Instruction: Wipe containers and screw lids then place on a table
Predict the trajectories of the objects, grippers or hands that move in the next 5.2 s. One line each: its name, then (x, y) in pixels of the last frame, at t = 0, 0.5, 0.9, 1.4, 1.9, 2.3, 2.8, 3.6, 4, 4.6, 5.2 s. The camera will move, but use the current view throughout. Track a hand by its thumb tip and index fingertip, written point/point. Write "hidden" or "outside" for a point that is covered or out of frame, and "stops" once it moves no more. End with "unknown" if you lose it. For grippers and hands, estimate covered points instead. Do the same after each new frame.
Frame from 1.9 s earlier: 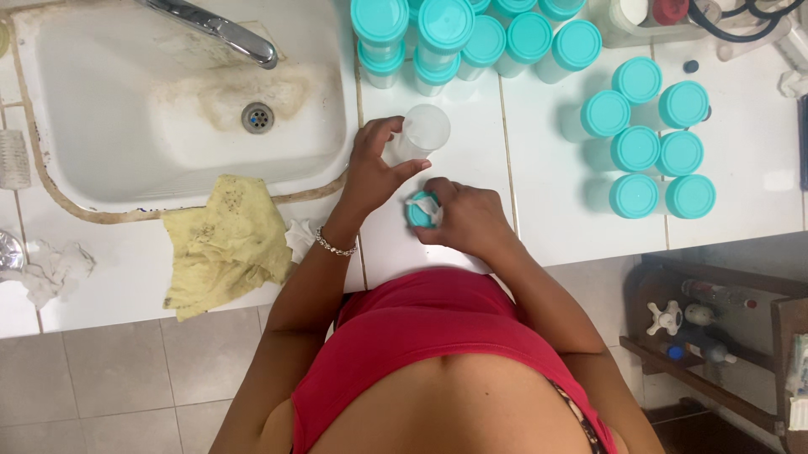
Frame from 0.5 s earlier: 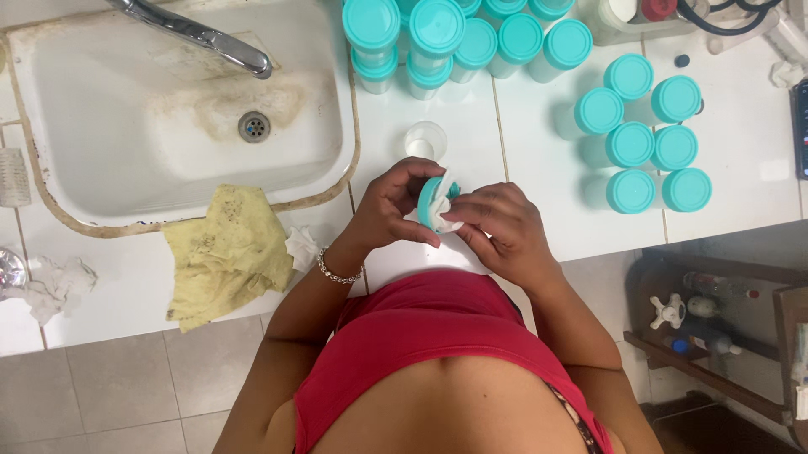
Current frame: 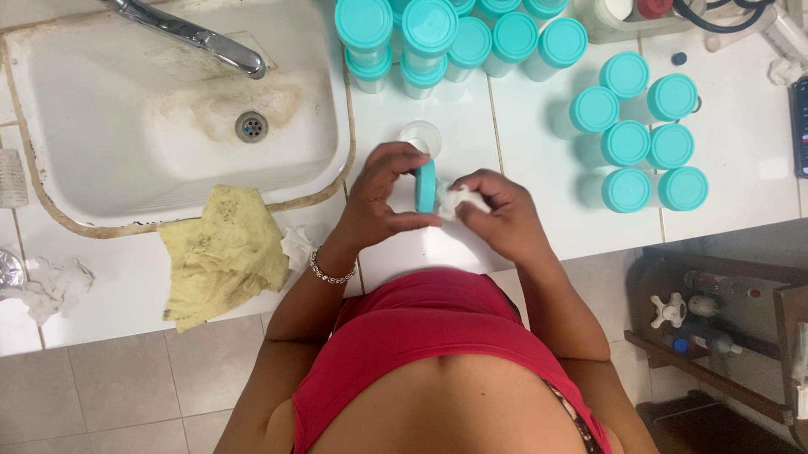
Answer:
clear plastic container: (420, 139) (445, 156) (464, 169) (473, 189) (468, 176) (577, 181) (570, 178) stops
turquoise screw lid: (425, 187) (426, 144) (431, 158) (439, 177) (469, 165) (587, 174) stops
clear plastic container: (424, 55) (424, 55) (424, 55) (424, 55) (424, 55) (424, 55) (424, 55) (420, 205) (388, 199) (316, 110) (292, 115)
turquoise screw lid: (429, 24) (429, 24) (429, 24) (429, 24) (429, 24) (429, 24) (429, 24) (393, 210) (357, 201) (373, 228) (407, 223)
crumpled white wiping tissue: (461, 201) (489, 190) (471, 217) (499, 208) (502, 212) (576, 238) (513, 150) (431, 198) (406, 200) hidden hidden
left hand: (438, 225)/(425, 158) (432, 167)/(430, 117) (450, 188)/(435, 130) (450, 208)/(449, 153) (482, 194)/(479, 127) (571, 197)/(595, 157) (462, 172)/(460, 145) (428, 222)/(427, 182) (390, 205)/(376, 171) (387, 229)/(385, 212) (421, 220)/(402, 191)
right hand: (461, 205)/(453, 193) (495, 199)/(473, 177) (485, 185)/(462, 161) (467, 214)/(483, 169) (504, 192)/(534, 156) (597, 213)/(632, 190) (475, 144)/(512, 102) (418, 232)/(406, 207) (389, 229)/(369, 194) (350, 90)/(293, 95) (341, 90)/(284, 84)

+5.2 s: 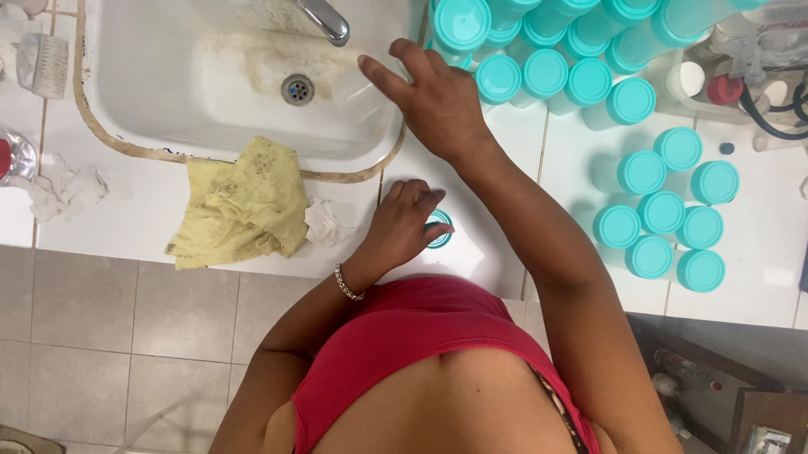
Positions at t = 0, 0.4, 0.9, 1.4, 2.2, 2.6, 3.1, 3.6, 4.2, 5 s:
clear plastic container: (362, 92) (431, 117) (482, 187) (463, 164) (469, 188) (473, 193) (495, 186) (482, 188) (475, 159) (502, 196)
crumpled white wiping tissue: hidden (443, 163) (524, 165) (481, 186) (452, 178) (450, 182) (466, 187) (460, 178) (549, 168) (471, 237)
left hand: (449, 229)/(440, 196) (374, 134)/(416, 166) (466, 163)/(477, 171) (450, 157)/(467, 142) (455, 156)/(465, 164) (459, 157)/(467, 173) (468, 194)/(484, 158) (467, 158)/(472, 175) (454, 139)/(452, 140) (474, 216)/(472, 171)
right hand: (418, 82)/(369, 61) (413, 162)/(430, 107) (498, 189)/(488, 145) (477, 191)/(485, 198) (444, 219)/(444, 211) (468, 208)/(475, 222) (475, 220)/(469, 184) (466, 214)/(473, 217) (540, 192)/(558, 189) (480, 209)/(470, 210)

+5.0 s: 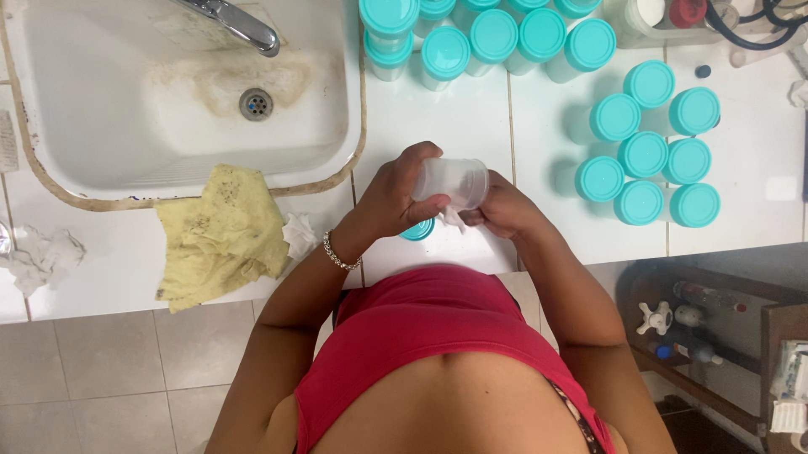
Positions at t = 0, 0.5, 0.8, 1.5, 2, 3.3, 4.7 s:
clear plastic container: (452, 183) (433, 155) (441, 152) (441, 152) (441, 152) (441, 152) (456, 163)
turquoise screw lid: (417, 227) (417, 227) (410, 217) (421, 180) (429, 175) (414, 174) (432, 151)
crumpled white wiping tissue: (453, 218) (489, 164) (428, 237) (432, 220) (412, 202) (427, 194) hidden
left hand: (445, 200)/(436, 153) (440, 183)/(427, 132) (429, 188)/(419, 122) (402, 203)/(438, 140) (399, 195)/(432, 160) (393, 175)/(431, 145) (440, 149)/(437, 123)
right hand: (457, 188)/(447, 192) (493, 159)/(481, 148) (427, 244)/(418, 225) (427, 212)/(422, 202) (427, 200)/(415, 194) (425, 194)/(431, 185) (454, 176)/(473, 147)

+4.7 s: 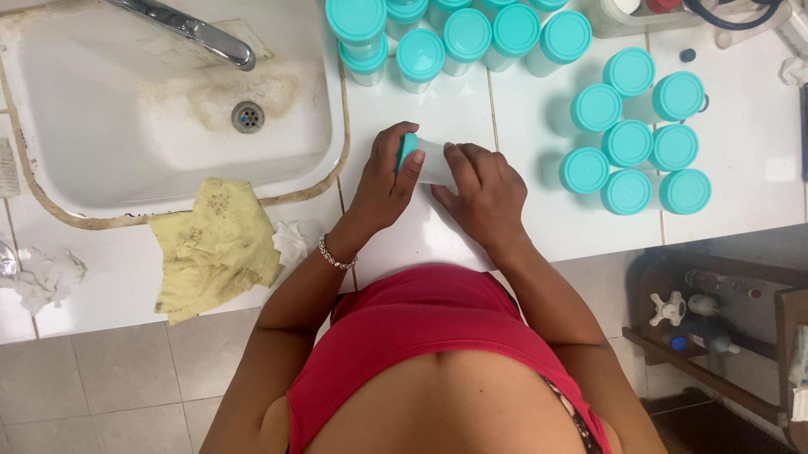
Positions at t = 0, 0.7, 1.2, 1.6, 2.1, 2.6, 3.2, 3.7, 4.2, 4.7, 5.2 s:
clear plastic container: (434, 164) (480, 200) (539, 148) stops
turquoise screw lid: (408, 154) (465, 183) (548, 136) stops
clear plastic container: (360, 45) (360, 45) (360, 45) (360, 45) (406, 117) (384, 167) (308, 129) (293, 73) (341, 85) (389, 128) (406, 148)
turquoise screw lid: (356, 14) (356, 14) (356, 14) (356, 14) (379, 103) (348, 152) (226, 132) (375, 181) (380, 195) stops
crumpled white wiping tissue: hidden (497, 210) (498, 232) (477, 220) (456, 204) (392, 198) hidden hidden (386, 107) (440, 150) (464, 131)
left hand: (417, 151)/(414, 126) (471, 209)/(493, 149) (543, 169)/(566, 107) (431, 46)/outside (407, 129)/(375, 43) (364, 149)/(364, 123) (188, 116)/(218, 100) (394, 191)/(382, 158) (397, 188)/(368, 124) (410, 156)/(391, 112) (399, 160)/(389, 116)
right hand: (437, 177)/(451, 147) (492, 207)/(472, 196) (491, 242)/(495, 222) (469, 226)/(468, 217) (474, 171)/(441, 190) (388, 164)/(374, 152) (321, 99)/(284, 107) (294, 69)/(256, 77) (341, 119)/(372, 63) (422, 154)/(440, 117) (463, 145)/(492, 118)

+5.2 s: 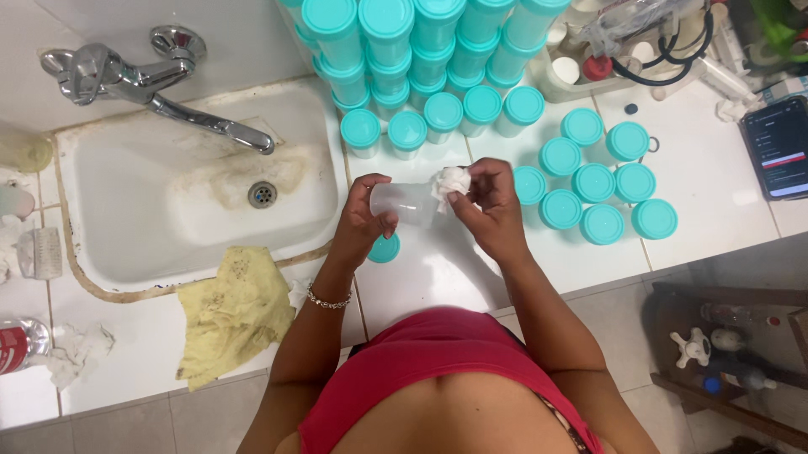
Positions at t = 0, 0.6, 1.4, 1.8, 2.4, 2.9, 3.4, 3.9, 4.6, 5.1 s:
clear plastic container: (404, 204) (395, 198) (410, 226) (412, 224) (410, 216) (370, 201) (382, 209) (380, 206) (383, 217) (392, 218)
crumpled white wiping tissue: (451, 184) (446, 202) (403, 225) (397, 214) (400, 204) (436, 211) (396, 211) (386, 203) (405, 221) (386, 208)
left hand: (399, 214)/(387, 179) (386, 202)/(379, 170) (417, 240)/(402, 207) (404, 210)/(414, 199) (383, 210)/(407, 181) (357, 183)/(359, 177) (370, 187)/(376, 182) (368, 185)/(371, 179) (390, 206)/(379, 191) (388, 195)/(394, 196)
right hand: (452, 195)/(473, 171) (450, 208)/(476, 215) (423, 249)/(409, 235) (434, 241)/(441, 241) (426, 235)/(426, 238) (437, 220)/(437, 214) (403, 221)/(409, 217) (411, 245)/(391, 220) (392, 252)/(380, 243) (411, 237)/(416, 236)

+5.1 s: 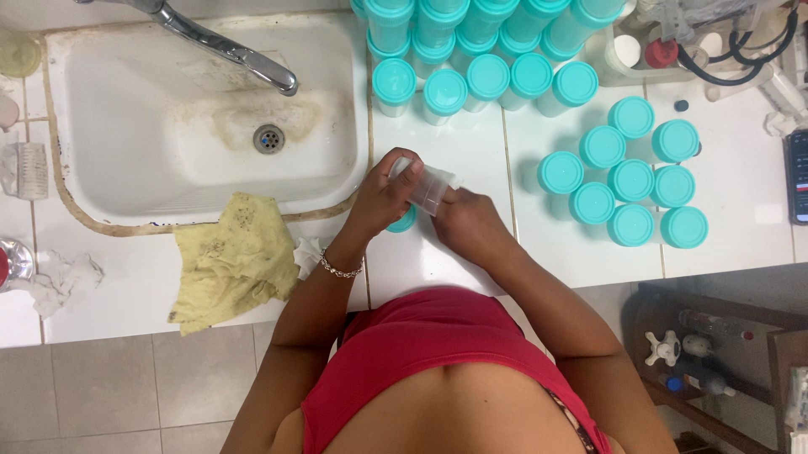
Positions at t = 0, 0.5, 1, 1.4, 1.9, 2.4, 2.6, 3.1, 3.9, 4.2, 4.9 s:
clear plastic container: (423, 187) (425, 175) (417, 179) (445, 201) (442, 190) (417, 149) (417, 149) (417, 149) (417, 149) (417, 149) (440, 173)
turquoise screw lid: (403, 219) (403, 219) (403, 219) (403, 219) (403, 219) (403, 219) (407, 211) (415, 191) (433, 199) (439, 194) (437, 150)
crumpled white wiping tissue: (410, 174) (437, 181) (429, 184) (451, 183) (466, 184) (468, 178) (476, 178) (505, 172) (449, 201) (439, 206) (492, 189)
left hand: (418, 161)/(422, 162) (425, 174)/(414, 150) (419, 161)/(423, 159) (438, 182)/(437, 172) (441, 210)/(438, 165) (424, 184)/(389, 126) (412, 238)/(395, 191) (382, 161)/(434, 152) (421, 209)/(444, 178) (418, 203)/(445, 179) (457, 168)/(428, 116)
right hand: (432, 208)/(437, 208) (440, 195)/(432, 179) (455, 194)/(435, 183) (467, 186)/(457, 173) (471, 179)/(465, 197) (473, 185)/(464, 174) (482, 188)/(473, 178) (517, 182)/(503, 170) (441, 205)/(449, 211) (437, 205)/(440, 208) (501, 191)/(494, 177)

